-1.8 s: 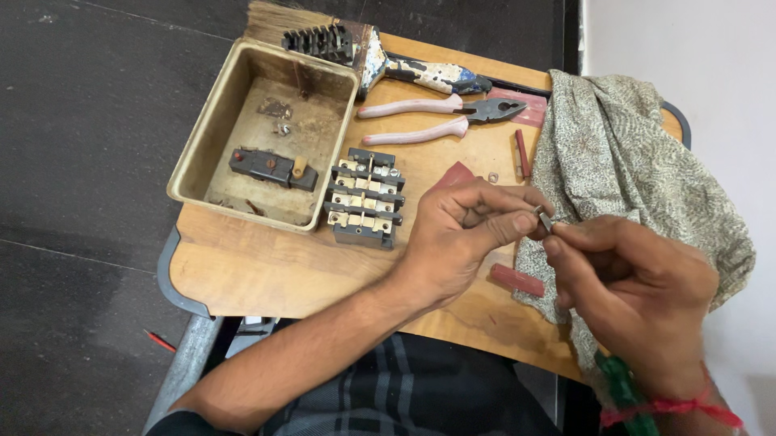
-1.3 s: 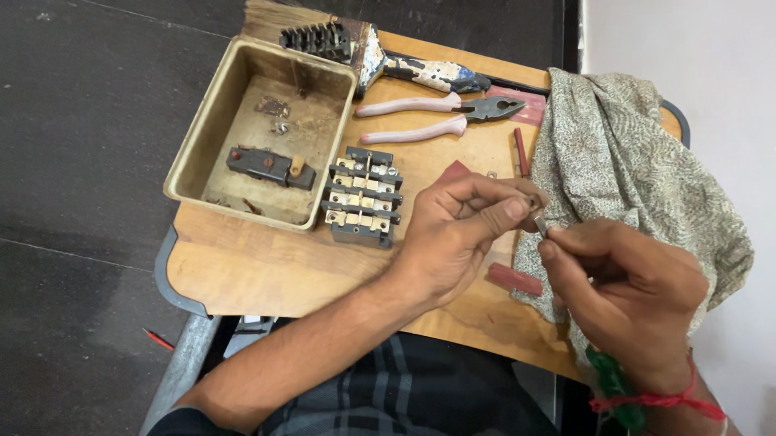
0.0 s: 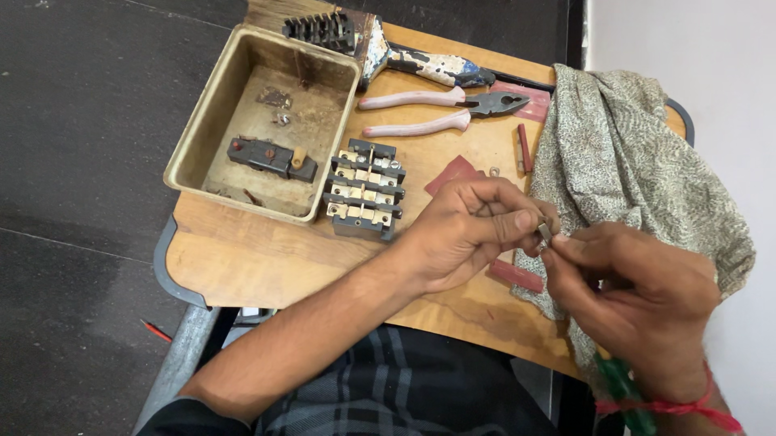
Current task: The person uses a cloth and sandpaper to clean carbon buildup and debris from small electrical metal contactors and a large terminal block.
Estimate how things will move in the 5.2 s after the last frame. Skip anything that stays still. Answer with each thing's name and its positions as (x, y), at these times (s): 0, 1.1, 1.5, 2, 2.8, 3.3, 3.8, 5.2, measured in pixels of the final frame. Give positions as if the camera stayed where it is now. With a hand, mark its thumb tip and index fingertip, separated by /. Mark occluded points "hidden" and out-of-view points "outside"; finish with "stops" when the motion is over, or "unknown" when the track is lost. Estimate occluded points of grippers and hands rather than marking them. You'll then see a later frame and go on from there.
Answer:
green and yellow screwdriver: (606, 361) (601, 360) (598, 358) (597, 355) (599, 355) (617, 353) (589, 360) hidden
small metal contact piece: (541, 226) (536, 226) (533, 223) (540, 222) (528, 220) (525, 228) (518, 219) (513, 205)
left hand: (523, 216)/(531, 217) (520, 227)/(525, 223) (514, 223)/(522, 219) (522, 227)/(527, 226) (513, 227)/(519, 222) (504, 219)/(509, 228) (497, 223)/(499, 229) (496, 209)/(501, 208)
right hand: (551, 253)/(569, 250) (545, 251)/(553, 247) (543, 247)/(553, 241) (549, 245)/(556, 243) (542, 242)/(551, 239) (543, 254)/(546, 253) (529, 240)/(539, 240) (571, 96)/(581, 87)

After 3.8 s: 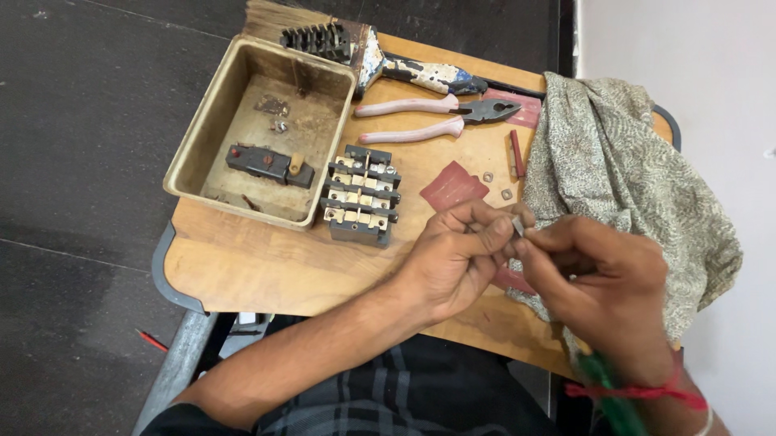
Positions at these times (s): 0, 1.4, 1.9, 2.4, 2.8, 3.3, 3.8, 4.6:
green and yellow screwdriver: (588, 358) hidden (608, 159) stops
folded red sandpaper strip: (512, 280) (512, 280) (517, 262) (545, 212) (546, 225) (553, 226) (566, 221) (542, 223)
small metal contact piece: (517, 222) (512, 207) (510, 201) (525, 234) (524, 219) (532, 219) (537, 214) (530, 206)
left hand: (496, 225)/(497, 231) (495, 211)/(500, 211) (489, 206)/(493, 204) (512, 231)/(516, 226) (506, 224)/(514, 220) (517, 223)/(520, 219) (519, 217)/(524, 212) (514, 216)/(524, 212)
right hand: (528, 242)/(537, 242) (566, 101)/(576, 93) (519, 272)/(519, 259) (543, 219)/(564, 224) (556, 235)/(564, 239) (567, 230)/(573, 236) (580, 216)/(560, 209) (542, 244)/(548, 216)

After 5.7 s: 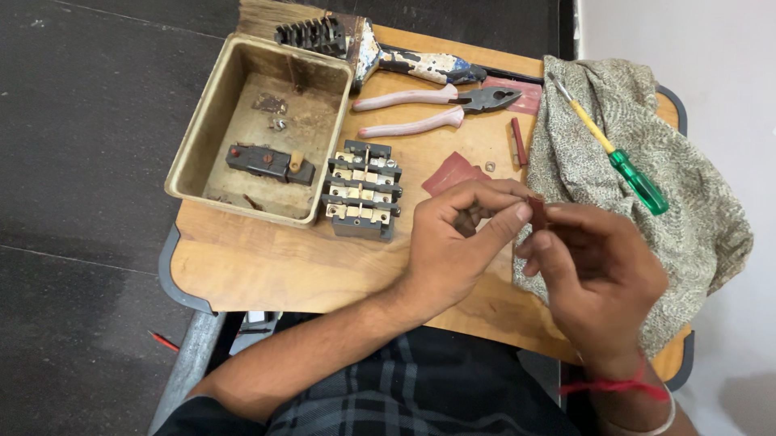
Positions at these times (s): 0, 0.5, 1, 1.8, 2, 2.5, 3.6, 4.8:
folded red sandpaper strip: (537, 216) (552, 208) (540, 219) (547, 218) (548, 224) (549, 200) (562, 227) (557, 232)
left hand: (520, 215)/(525, 211) (513, 216)/(519, 198) (518, 218)/(529, 202) (518, 204)/(524, 205) (539, 209)/(540, 207) (527, 198)/(545, 204) (544, 237)/(543, 190) (537, 231)/(562, 213)
right hand: (543, 232)/(556, 211) (552, 227)/(569, 203) (535, 234)/(553, 219) (562, 223)/(567, 204) (556, 226)/(558, 205) (552, 216)/(574, 205) (560, 231)/(576, 217) (579, 242)/(556, 247)

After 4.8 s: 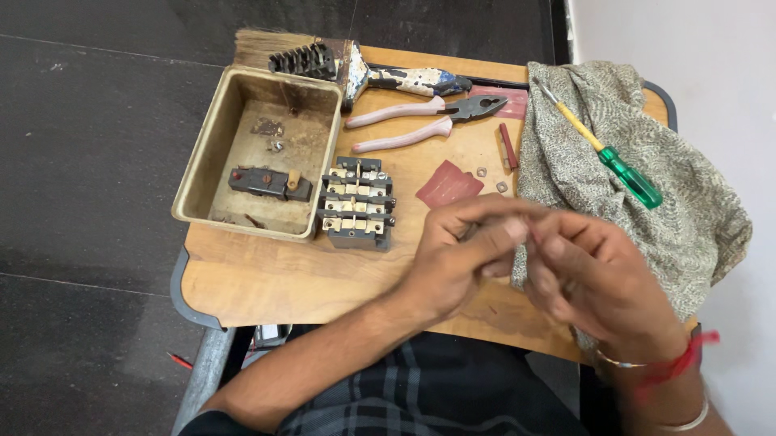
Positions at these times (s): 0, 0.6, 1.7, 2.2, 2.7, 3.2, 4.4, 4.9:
folded red sandpaper strip: (535, 230) (521, 219) (474, 231) (490, 209) (506, 215) (486, 223) (487, 211) (507, 214)
left hand: (515, 230)/(539, 212) (448, 175)/(489, 154) (422, 157)/(504, 116) (428, 162)/(497, 131) (413, 154)/(488, 122) (409, 146)/(482, 123) (388, 150)/(457, 110) (400, 146)/(466, 115)
right hand: (555, 239)/(535, 245) (522, 233)/(530, 229) (480, 251)/(490, 227) (493, 227)/(506, 211) (511, 230)/(525, 225) (497, 238)/(497, 219) (493, 234)/(497, 219) (517, 233)/(524, 215)

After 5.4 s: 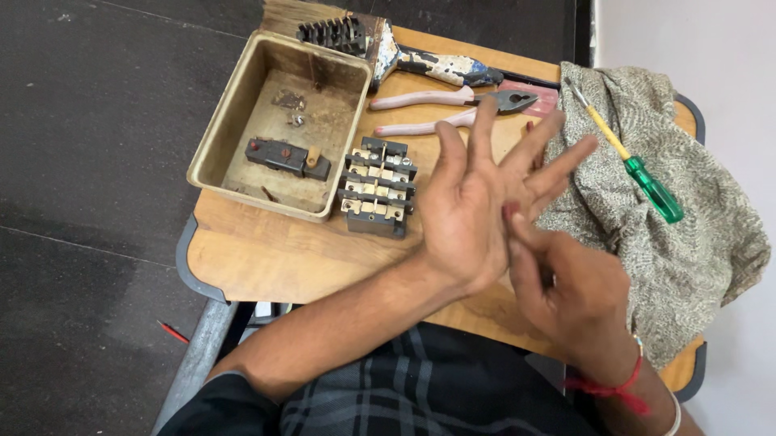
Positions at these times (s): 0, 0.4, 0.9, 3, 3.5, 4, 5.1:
folded red sandpaper strip: (510, 214) (521, 196) (643, 207) hidden hidden (553, 233) (548, 207)
left hand: (436, 133)/(488, 94) (426, 136)/(491, 85) (455, 146)/(547, 114) (234, 347)/(237, 342) (255, 384)/(263, 370) (254, 379)/(252, 373) (501, 186)/(565, 239)
right hand: (515, 240)/(520, 223) (518, 229)/(526, 215) (647, 220)/(640, 206) unknown

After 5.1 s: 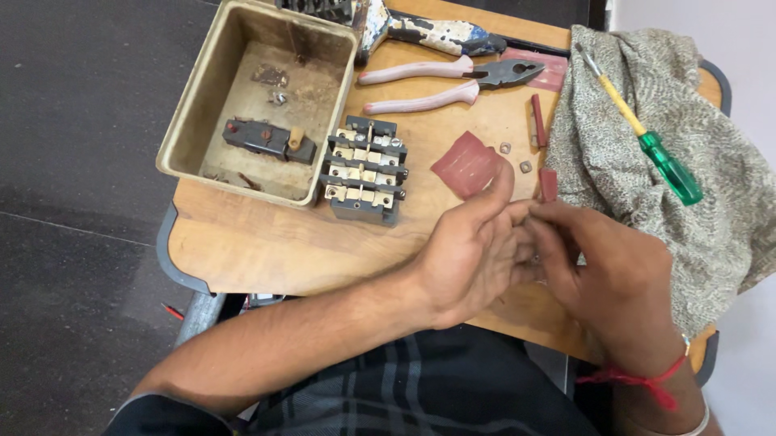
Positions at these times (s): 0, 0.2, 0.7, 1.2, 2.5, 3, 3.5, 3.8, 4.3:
folded red sandpaper strip: (549, 187) (571, 186) (554, 204) (590, 188) (548, 249) (565, 253) (563, 236) (570, 261) (588, 255)
small metal contact piece: hidden hidden (564, 236) (549, 193) (544, 255) (549, 263) (543, 279) (551, 282) (565, 288)
left hand: (497, 163)/(567, 221) (531, 197)/(563, 230) (549, 239)/(556, 248) (529, 203)/(549, 211) (534, 258)/(545, 250) (534, 266)/(554, 251) (540, 269)/(549, 266) (546, 275)/(550, 276) (560, 276)/(565, 276)
right hand: (536, 224)/(542, 207) (573, 219)/(577, 207) (573, 238)/(573, 221) (599, 220)/(613, 170) (552, 275)/(547, 224) (573, 271)/(577, 242) (578, 258)/(588, 225) (587, 275)/(596, 242) (602, 274)/(613, 244)

